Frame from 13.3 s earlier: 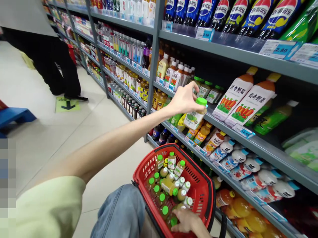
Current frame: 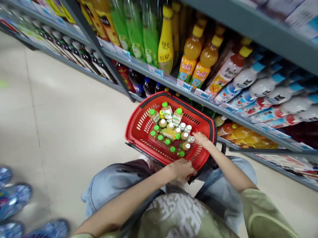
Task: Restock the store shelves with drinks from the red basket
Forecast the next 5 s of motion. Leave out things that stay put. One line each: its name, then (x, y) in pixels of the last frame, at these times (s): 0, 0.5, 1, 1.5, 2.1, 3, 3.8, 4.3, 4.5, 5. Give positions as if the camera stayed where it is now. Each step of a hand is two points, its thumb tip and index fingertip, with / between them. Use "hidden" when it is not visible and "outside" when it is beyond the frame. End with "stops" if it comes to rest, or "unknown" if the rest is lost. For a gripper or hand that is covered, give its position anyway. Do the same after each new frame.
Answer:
tall white and green drink bottle: hidden hidden hidden (205, 141) (213, 145) (210, 142) (207, 144) (211, 144) (211, 142) (208, 142)
left hand: (189, 179)/(193, 177) (185, 163)/(188, 162) (176, 145)/(181, 141) (198, 154)/(194, 132) (211, 160)/(204, 147) (206, 155)/(195, 135) (194, 139)/(200, 146) (202, 151)/(202, 142) (207, 158)/(198, 135) (194, 151)/(205, 146)
right hand: (196, 140)/(193, 136) (182, 138)/(183, 137) unknown

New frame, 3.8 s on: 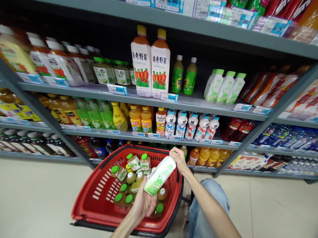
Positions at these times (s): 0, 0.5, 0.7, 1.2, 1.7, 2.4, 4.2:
tall white and green drink bottle: (160, 175) (165, 173) (165, 172) (163, 173) (166, 177) (162, 171) (235, 81)
left hand: (150, 176)/(162, 181) (155, 183)/(162, 177) (164, 189)/(158, 172) (155, 190)/(159, 177) (162, 196)/(167, 194) (150, 188)/(162, 181) (155, 212)/(158, 203)
right hand: (169, 153)/(171, 157) (170, 153)/(172, 157) (169, 154)/(172, 157) (169, 155)/(171, 156) (169, 156)/(172, 156) (170, 155)/(170, 151) (238, 64)/(239, 54)

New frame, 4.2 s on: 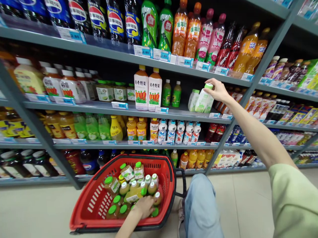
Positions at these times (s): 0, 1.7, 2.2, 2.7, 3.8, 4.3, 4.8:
small green-capped juice bottle with white label: (139, 171) (139, 171) (139, 171) (139, 171) (144, 175) (152, 163) (150, 164)
left hand: (152, 210)/(155, 203) (155, 215)/(155, 211) (158, 212)/(158, 208) (148, 203)/(149, 200) (131, 190)/(130, 178) (153, 177)/(144, 166) (150, 173)/(143, 168)

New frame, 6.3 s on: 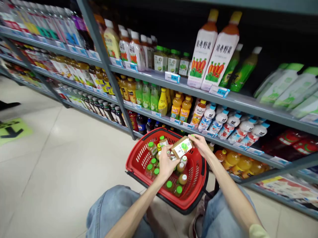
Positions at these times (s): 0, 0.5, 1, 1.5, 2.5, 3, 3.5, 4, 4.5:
small green-capped juice bottle with white label: (182, 147) (186, 137) (170, 79) (166, 54) (179, 65) (179, 65) (179, 66) (176, 65) hidden
left hand: (178, 157)/(173, 147) (173, 186)/(176, 174) unknown
right hand: (189, 136)/(188, 138) (186, 130)/(189, 128) (170, 64)/(179, 62) (163, 38)/(171, 33) (173, 63)/(180, 55) (177, 68)/(178, 59) (179, 66)/(178, 58) (176, 62)/(177, 54) (181, 154)/(180, 153)

